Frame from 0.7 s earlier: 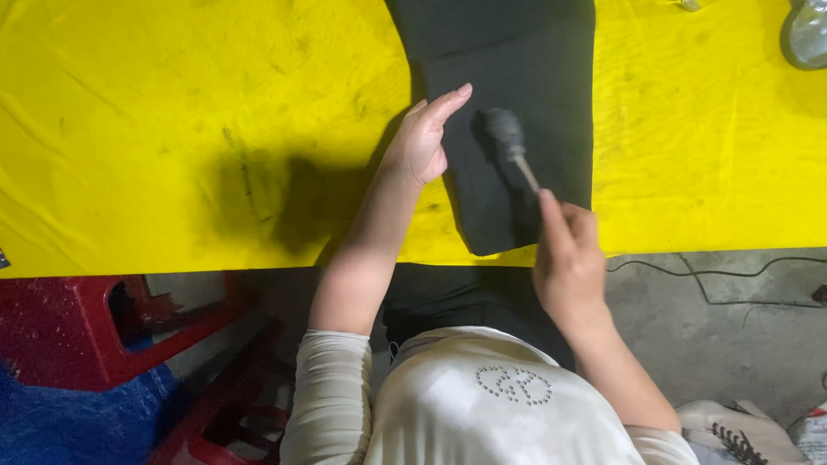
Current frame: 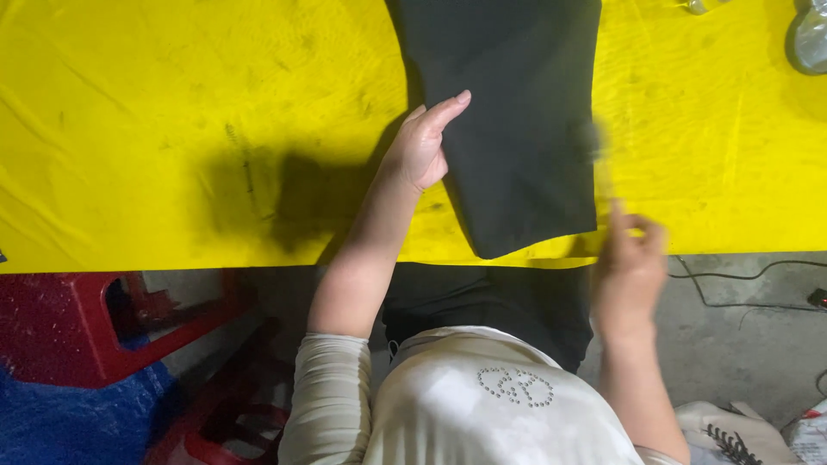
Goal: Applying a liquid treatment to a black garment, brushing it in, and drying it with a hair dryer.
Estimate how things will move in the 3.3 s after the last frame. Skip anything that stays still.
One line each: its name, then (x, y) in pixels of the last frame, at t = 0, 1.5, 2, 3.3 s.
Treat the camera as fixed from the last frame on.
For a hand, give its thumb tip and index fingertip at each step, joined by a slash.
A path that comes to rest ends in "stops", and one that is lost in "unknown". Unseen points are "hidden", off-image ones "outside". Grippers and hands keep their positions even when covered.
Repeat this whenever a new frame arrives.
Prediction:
stick brush with dark swab head: (602, 171) (702, 131) stops
small clear spray bottle: (703, 5) (703, 5) outside hidden
left hand: (471, 101)/(468, 92) (472, 84)/(436, 99) (470, 88)/(452, 102) (457, 89)/(426, 100)
right hand: (618, 240)/(611, 203) (734, 117)/(778, 94) outside (540, 188)/(526, 149)

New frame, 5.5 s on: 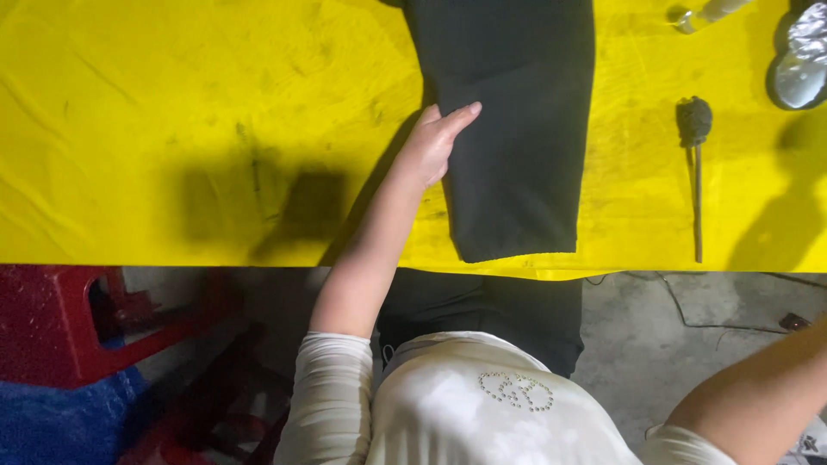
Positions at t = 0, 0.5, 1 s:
light blue hair dryer: hidden (693, 230) (583, 216)
left hand: (473, 104)/(447, 102) (471, 106)/(441, 105) (472, 109)/(473, 98)

